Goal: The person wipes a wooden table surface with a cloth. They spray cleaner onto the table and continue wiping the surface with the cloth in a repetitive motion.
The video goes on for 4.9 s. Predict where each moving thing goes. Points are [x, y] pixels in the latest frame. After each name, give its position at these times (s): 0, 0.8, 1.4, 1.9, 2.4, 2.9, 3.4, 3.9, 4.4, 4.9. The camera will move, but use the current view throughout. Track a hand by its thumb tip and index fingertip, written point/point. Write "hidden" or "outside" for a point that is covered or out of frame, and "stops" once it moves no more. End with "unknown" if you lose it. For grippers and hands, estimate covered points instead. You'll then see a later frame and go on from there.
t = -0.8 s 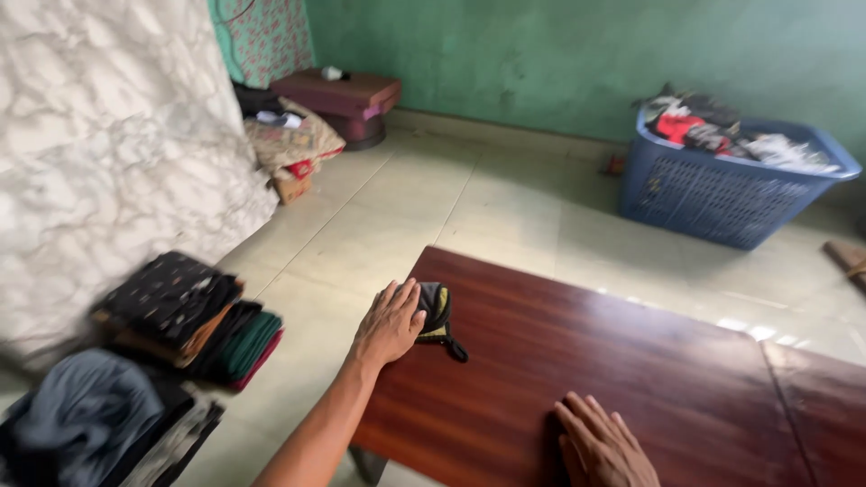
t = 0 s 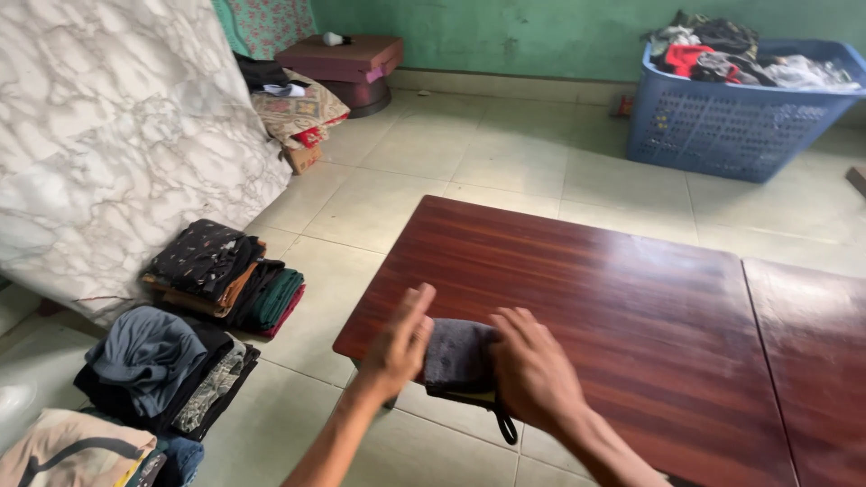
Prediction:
dark grey folded cloth: [460, 357] [720, 421] [534, 321] [417, 302] [487, 279] [677, 297] [514, 232] [409, 209] [535, 235] [694, 269]
left hand: [431, 325]/[433, 293] [452, 336]/[439, 302] [456, 332]/[446, 297] [361, 294]/[358, 269] [420, 290]/[413, 264] [406, 246]/[395, 230] [399, 245]/[384, 235] [403, 245]/[387, 227] [448, 257]/[434, 241] [526, 294]/[510, 274]
right hand: [495, 352]/[494, 317] [725, 427]/[730, 380] [538, 324]/[551, 289] [417, 307]/[415, 278] [488, 278]/[487, 254] [682, 293]/[687, 266] [514, 232]/[518, 210] [412, 210]/[409, 195] [539, 232]/[536, 213] [702, 263]/[709, 242]

